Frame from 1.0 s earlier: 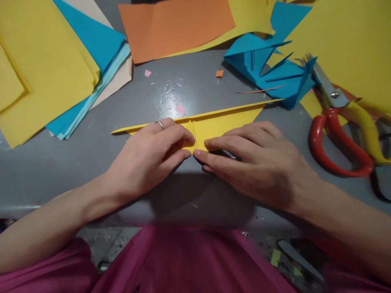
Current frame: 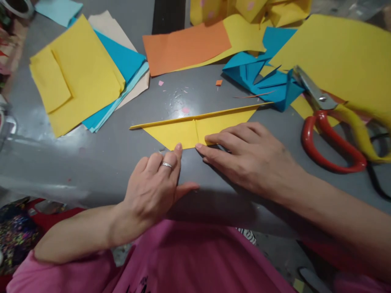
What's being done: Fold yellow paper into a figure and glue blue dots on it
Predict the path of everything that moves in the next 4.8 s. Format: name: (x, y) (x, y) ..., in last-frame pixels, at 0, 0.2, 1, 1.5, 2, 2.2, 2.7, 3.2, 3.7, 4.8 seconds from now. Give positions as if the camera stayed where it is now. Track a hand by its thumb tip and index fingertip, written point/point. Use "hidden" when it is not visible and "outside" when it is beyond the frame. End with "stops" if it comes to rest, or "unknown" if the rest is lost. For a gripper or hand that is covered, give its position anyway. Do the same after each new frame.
left hand: (195, 181)/(180, 146) (188, 179)/(173, 148) (191, 158)/(193, 136) (191, 164)/(200, 142) (198, 174)/(201, 142) (197, 174)/(200, 142) (197, 173)/(200, 139) (189, 149)/(201, 138) (192, 145)/(201, 138) (191, 150)/(193, 129)
right hand: (206, 156)/(199, 147) (206, 155)/(198, 147) (216, 145)/(210, 138) (215, 155)/(206, 141) (212, 156)/(207, 142) (213, 154)/(206, 140) (214, 154)/(204, 141) (207, 161)/(199, 144) (209, 161)/(202, 144) (207, 165)/(199, 147)

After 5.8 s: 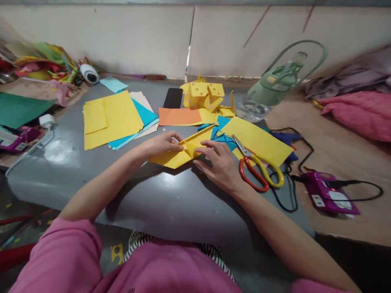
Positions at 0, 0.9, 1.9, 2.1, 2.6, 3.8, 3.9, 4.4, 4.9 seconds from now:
folded yellow paper figure: (186, 149) (182, 166) stops
left hand: (184, 148)/(181, 144) (179, 168)/(172, 153) (182, 164)/(181, 165) (182, 162)/(181, 164) (180, 161)/(179, 165) (180, 161)/(176, 163) stops
right hand: (196, 158)/(194, 151) (195, 162)/(188, 158) (190, 167)/(191, 168) (191, 166)/(191, 167) (190, 169)/(191, 168) (191, 163)/(192, 167) (191, 163)/(192, 167) (192, 162)/(192, 165) (189, 165)/(190, 168)

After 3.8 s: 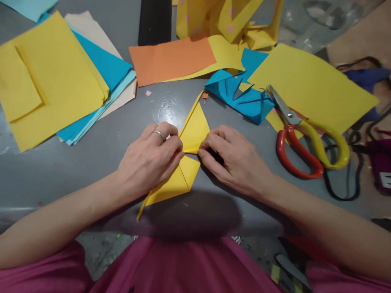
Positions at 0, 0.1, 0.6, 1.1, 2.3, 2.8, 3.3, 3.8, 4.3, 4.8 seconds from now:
folded yellow paper figure: (186, 156) (186, 157) (185, 157) (185, 158) (185, 157) (192, 148) (190, 148) (188, 149) (186, 153) (194, 157)
left hand: (182, 149)/(176, 150) (182, 148)/(175, 149) (181, 147)/(175, 149) (181, 147)/(175, 149) (180, 147)/(175, 149) (183, 160)/(190, 153) (180, 161)/(191, 151) (174, 161)/(183, 153) (169, 157)/(182, 154) (196, 144)/(200, 138)
right hand: (200, 150)/(201, 153) (201, 149)/(201, 153) (202, 147)/(202, 152) (197, 153)/(198, 156) (203, 148)/(203, 150) (203, 149)/(203, 151) (212, 154)/(198, 153) (212, 159)/(196, 155) (216, 148)/(208, 149) (215, 149)/(204, 150)

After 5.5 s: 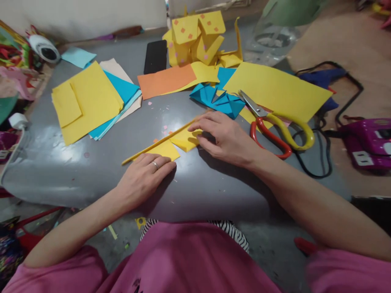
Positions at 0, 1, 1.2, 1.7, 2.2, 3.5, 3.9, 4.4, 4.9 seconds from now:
folded yellow paper figure: (173, 142) (160, 150) (158, 152) (158, 155) (162, 159) (160, 161) (159, 159) stops
left hand: (166, 168)/(174, 164) (148, 160)/(148, 167) (147, 159)/(146, 166) (150, 162)/(147, 163) (146, 156)/(146, 161) (145, 159)/(145, 159) (147, 161)/(144, 163) (145, 160)/(145, 164) (145, 157)/(144, 159)
right hand: (198, 135)/(187, 132) (165, 149)/(167, 151) (160, 151)/(160, 150) (159, 152)/(162, 156) (162, 150)/(165, 155) (158, 153)/(160, 156) stops

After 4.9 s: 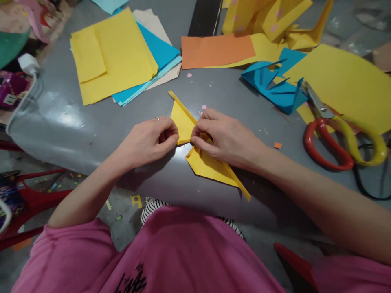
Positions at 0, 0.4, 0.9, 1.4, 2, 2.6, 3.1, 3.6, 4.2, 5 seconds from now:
folded yellow paper figure: (189, 141) (189, 140) (191, 138) (190, 138) (195, 138) (194, 135) (195, 134) (202, 142) (231, 134) (231, 86)
left hand: (178, 138)/(173, 140) (180, 140)/(174, 141) (173, 154)/(188, 143) (177, 158)/(189, 144) (179, 159)/(188, 144) (182, 158)/(185, 145) (187, 164)/(188, 140) (189, 156)/(191, 140) (210, 142)/(223, 121) (230, 77)/(220, 85)
right hand: (194, 136)/(194, 140) (194, 136)/(194, 140) (194, 136)/(194, 140) (193, 136)/(193, 140) (208, 132)/(197, 140) (209, 137)/(195, 140) (206, 139)/(195, 142) (214, 125)/(203, 126) (227, 133)/(244, 136) (236, 97)/(232, 100)

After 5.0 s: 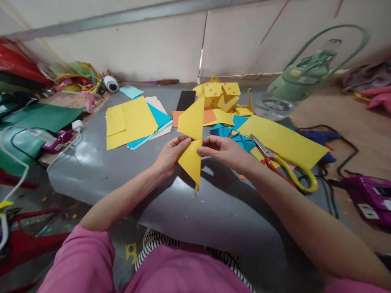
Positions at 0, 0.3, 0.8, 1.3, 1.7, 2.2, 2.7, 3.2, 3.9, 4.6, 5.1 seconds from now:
folded yellow paper figure: (195, 142) (200, 140) (195, 134) (194, 171) (194, 167) (197, 172) stops
left hand: (193, 138)/(192, 140) (180, 131)/(177, 118) (176, 146)/(182, 142) (197, 188)/(188, 177) (189, 170)/(190, 169) (192, 177)/(197, 174) (190, 180)/(196, 175) (189, 181)/(197, 173) (191, 178)/(198, 172) (194, 180)/(196, 174) (195, 190)/(199, 173)
right hand: (196, 148)/(198, 148) (200, 145)/(201, 147) (213, 141)/(216, 119) (199, 187)/(204, 177) (201, 178)/(202, 176) (203, 171)/(204, 175) (203, 169)/(206, 175) (204, 170)/(205, 176) (204, 170)/(206, 177) (208, 171)/(210, 178) (209, 171)/(211, 177)

